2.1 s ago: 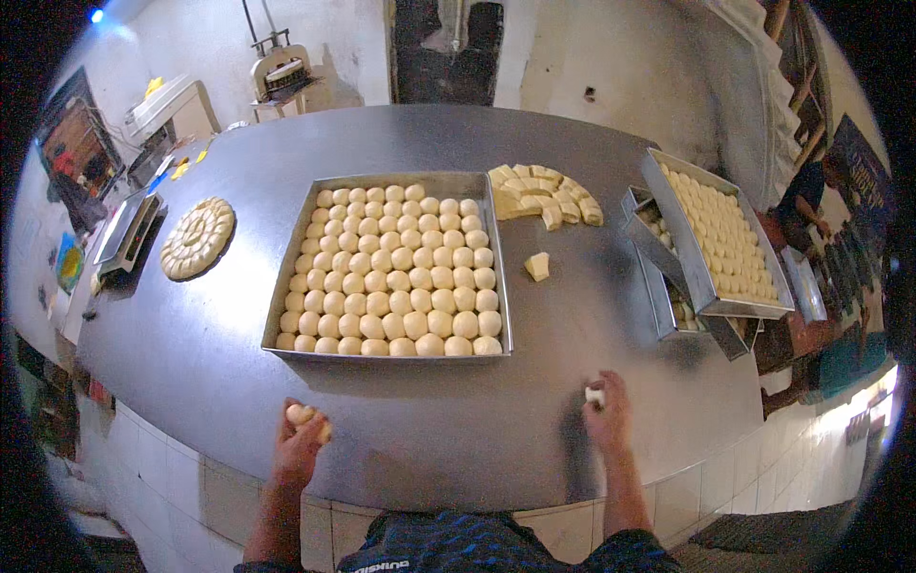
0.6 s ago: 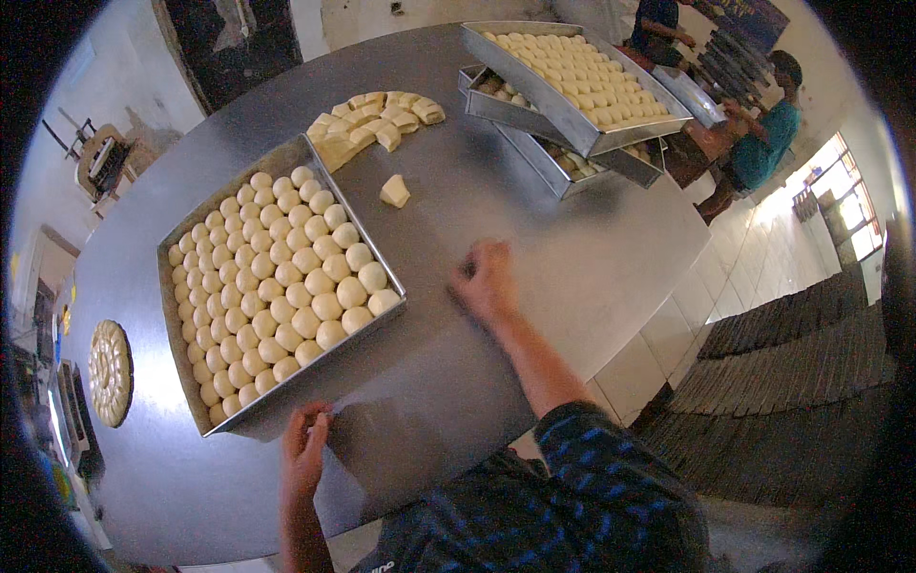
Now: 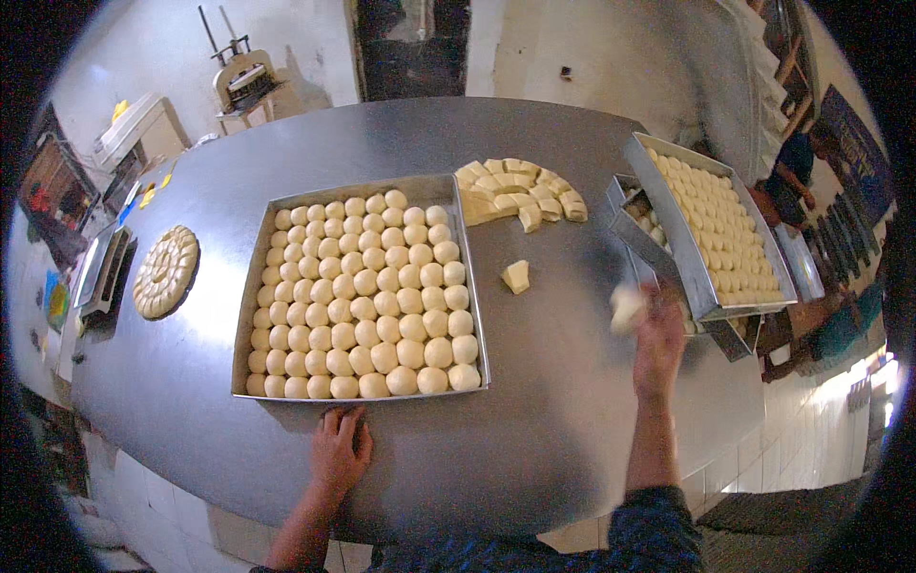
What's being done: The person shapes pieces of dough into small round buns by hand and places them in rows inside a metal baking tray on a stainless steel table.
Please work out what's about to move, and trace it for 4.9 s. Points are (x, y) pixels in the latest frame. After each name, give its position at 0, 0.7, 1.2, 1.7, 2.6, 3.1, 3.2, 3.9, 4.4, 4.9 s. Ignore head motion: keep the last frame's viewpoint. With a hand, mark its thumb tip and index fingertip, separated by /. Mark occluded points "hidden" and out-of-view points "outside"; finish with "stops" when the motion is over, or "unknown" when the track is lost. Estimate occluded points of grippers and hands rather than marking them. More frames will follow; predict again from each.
small dough piece: (625, 308) (425, 195) stops
small dough piece: (517, 276) (533, 338) (462, 476) (563, 437) (658, 185) (446, 195) stops
clump of cut dough pieces: (532, 209) (532, 209) (532, 209) (532, 209) (532, 209) (532, 209) (542, 210) (602, 311) (448, 452) (445, 432)
left hand: (366, 430)/(360, 408) (367, 430)/(361, 409) (375, 431)/(373, 410) (377, 431)/(376, 410) (365, 434)/(359, 411) (363, 446)/(351, 417) (359, 450)/(347, 422) (364, 432)/(356, 408) (363, 447)/(357, 431) (417, 490)/(431, 461)
right hand: (644, 325)/(656, 298) (533, 342)/(538, 315) (481, 435)/(503, 417) (544, 430)/(557, 427) (647, 191)/(669, 163) (563, 225)/(570, 230) (553, 212)/(561, 218) (593, 305)/(612, 280) (462, 458)/(477, 411) (568, 469)/(572, 453)

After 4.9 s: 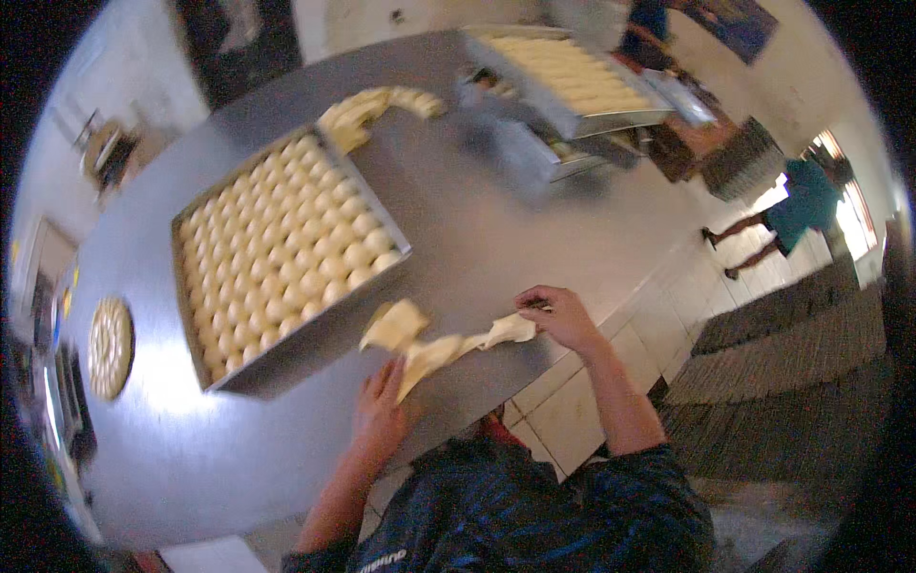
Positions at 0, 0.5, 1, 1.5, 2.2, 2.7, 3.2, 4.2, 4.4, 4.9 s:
empty square metal baking tray: hidden hidden hidden (884, 303) hidden hidden (769, 40) (223, 157) (235, 218) (266, 238)
small dough piece: (511, 329) (553, 280) stops
small dough piece: (424, 364) (325, 398) (643, 212) (729, 210) (744, 234) (740, 256) (657, 437) (454, 565) (396, 550) (312, 454)
left hand: (403, 403)/(397, 365) (308, 398)/(297, 384) (641, 199)/(641, 207) (731, 194)/(730, 203) (748, 225)/(744, 225) (745, 245)/(738, 246) (651, 431)/(639, 430) outside/(426, 567) (367, 553)/(365, 546) (319, 458)/(299, 443)
right hand: (523, 313)/(519, 298) (565, 289)/(574, 257) (746, 274)/(746, 273) (883, 304)/(886, 314) unknown

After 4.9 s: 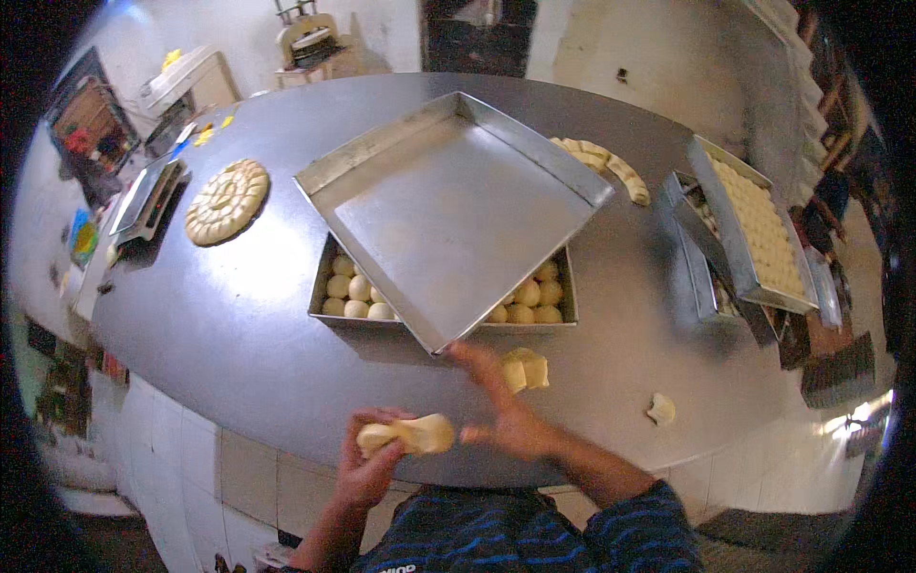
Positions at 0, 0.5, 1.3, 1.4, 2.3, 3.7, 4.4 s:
small dough piece: (660, 410) (665, 407) (612, 429) (630, 400) (643, 358) (443, 331) (443, 331)
small dough piece: (394, 435) (346, 406) (383, 430) (370, 429) (440, 416) (525, 439) (626, 345)
small dough piece: hidden hidden (533, 413) (533, 413) (533, 413) (533, 413) (497, 423)
left hand: (398, 442)/(389, 419) (366, 404)/(357, 396) (405, 432)/(399, 424) (398, 430)/(392, 422) (448, 425)/(442, 406) (475, 451)/(500, 433) (516, 421)/(501, 428)
right hand: (455, 423)/(455, 361) (662, 407)/(678, 401) (610, 413)/(617, 404) (617, 394)/(623, 379) (631, 355)/(643, 348) (518, 437)/(509, 413) (621, 340)/(632, 333)

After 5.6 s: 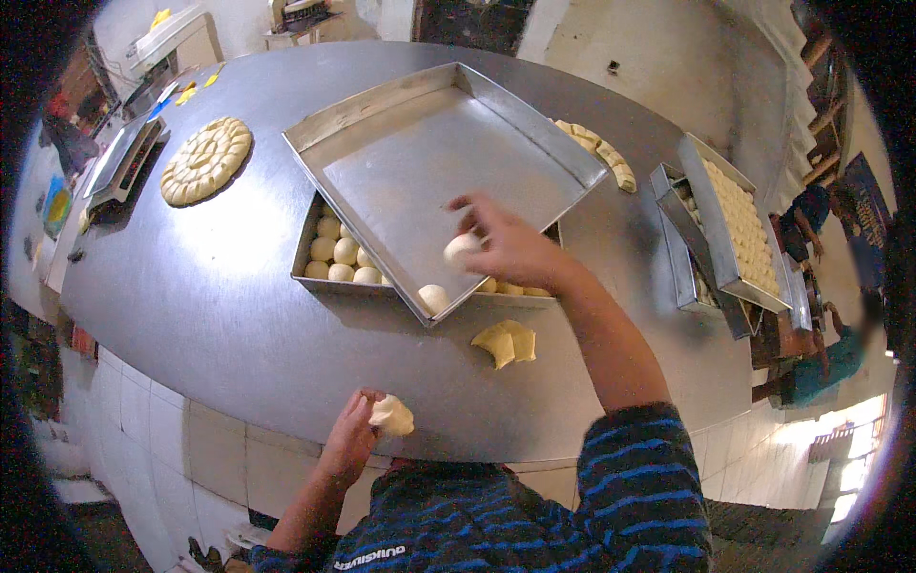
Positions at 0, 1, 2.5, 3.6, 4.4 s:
clump of cut dough pieces: (505, 342) (515, 352) (381, 394) (487, 377) (399, 393)
small dough piece: (462, 252) (456, 280) stops
small dough piece: (391, 415) (614, 364) (480, 263) stops
small dough piece: hidden hidden hidden (584, 361) (651, 336)
left hand: (363, 399)/(383, 401) (501, 373)/(506, 348) (379, 417)/(363, 377) (484, 399)/(481, 368) (421, 404)/(401, 394)
right hand: (462, 259)/(455, 215) (603, 365)/(616, 353) (505, 233)/(501, 209) (580, 342)/(592, 333) (641, 332)/(643, 320)

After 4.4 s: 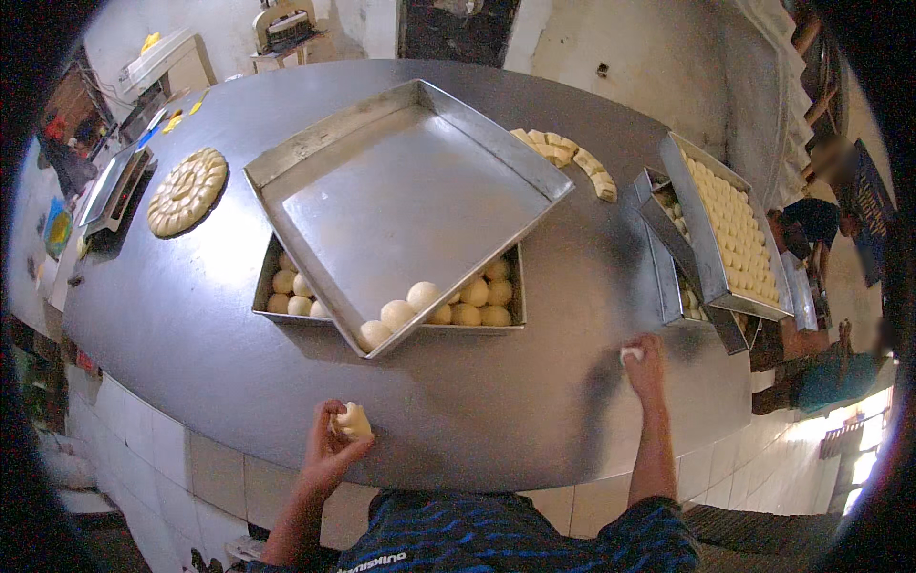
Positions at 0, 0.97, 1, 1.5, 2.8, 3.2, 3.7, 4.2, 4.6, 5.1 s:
clump of cut dough pieces: (352, 423) (584, 385) (584, 374) (568, 395) (462, 254) stops
small dough piece: (630, 355) (441, 275) stops
strip of cut dough pieces: (597, 175) (597, 175) (597, 175) (597, 175) (597, 175) (597, 175) (581, 162) (565, 317) (360, 419) (372, 427)
small dough piece: hidden hidden hidden hidden hidden hidden hidden hidden (514, 425) (543, 415)
left hand: (373, 434)/(355, 424) (421, 441)/(445, 430) (428, 439)/(450, 428) (452, 421)/(460, 413) (391, 418)/(390, 399) (433, 401)/(434, 379) (430, 408)/(432, 390) (449, 410)/(440, 376) (358, 411)/(357, 393) (376, 440)/(374, 408)
right hand: (618, 352)/(621, 338) (566, 386)/(580, 363) (562, 369)/(581, 348) (569, 371)/(579, 365) (508, 192)/(512, 181) (580, 205)/(607, 192) (576, 170)/(586, 159) (554, 348)/(557, 304) (506, 435)/(510, 393) (530, 401)/(547, 389)

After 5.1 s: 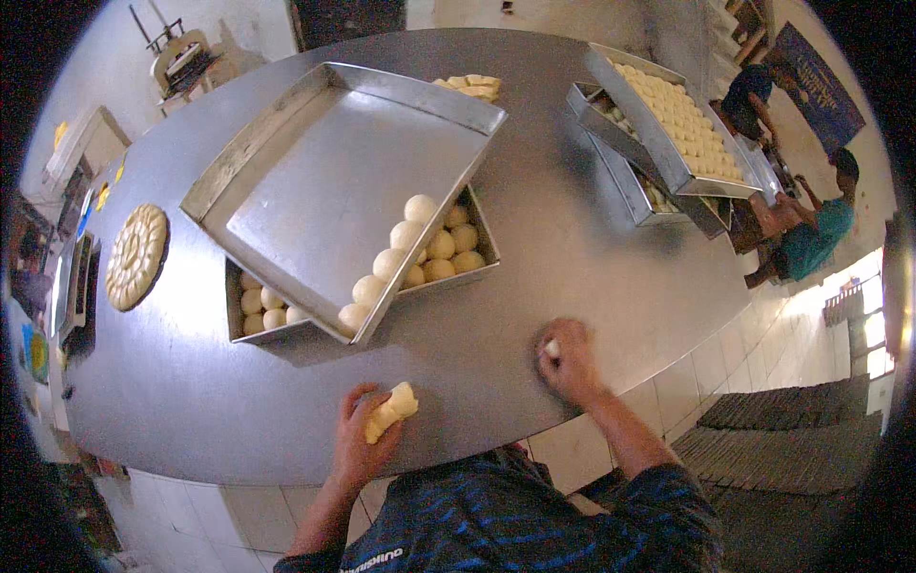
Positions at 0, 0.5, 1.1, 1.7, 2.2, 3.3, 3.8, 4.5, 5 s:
strip of cut dough pieces: (389, 411) (442, 377) (380, 408) (417, 411) (386, 195) (304, 368) (400, 389) (431, 325) (416, 353)
small dough piece: (552, 348) (568, 266) (570, 216) (444, 188) stops
small dough piece: hidden hidden hidden hidden (578, 284) (518, 141) (461, 166) stops
small dough piece: hidden hidden hidden hidden hidden hidden hidden (600, 268) (584, 279)
left hand: (397, 423)/(384, 391) (438, 395)/(426, 370) (398, 422)/(381, 399) (429, 420)/(422, 394) (403, 175)/(401, 185) (317, 387)/(299, 355) (382, 399)/(385, 374) (435, 353)/(411, 321) (434, 346)/(402, 357)
right hand: (536, 337)/(548, 321) (558, 273)/(568, 264) (575, 211)/(570, 200) (463, 389)/(434, 357) (560, 293)/(571, 273) (525, 141)/(519, 124) (420, 370)/(400, 327) (592, 258)/(603, 248) (577, 270)/(583, 261)

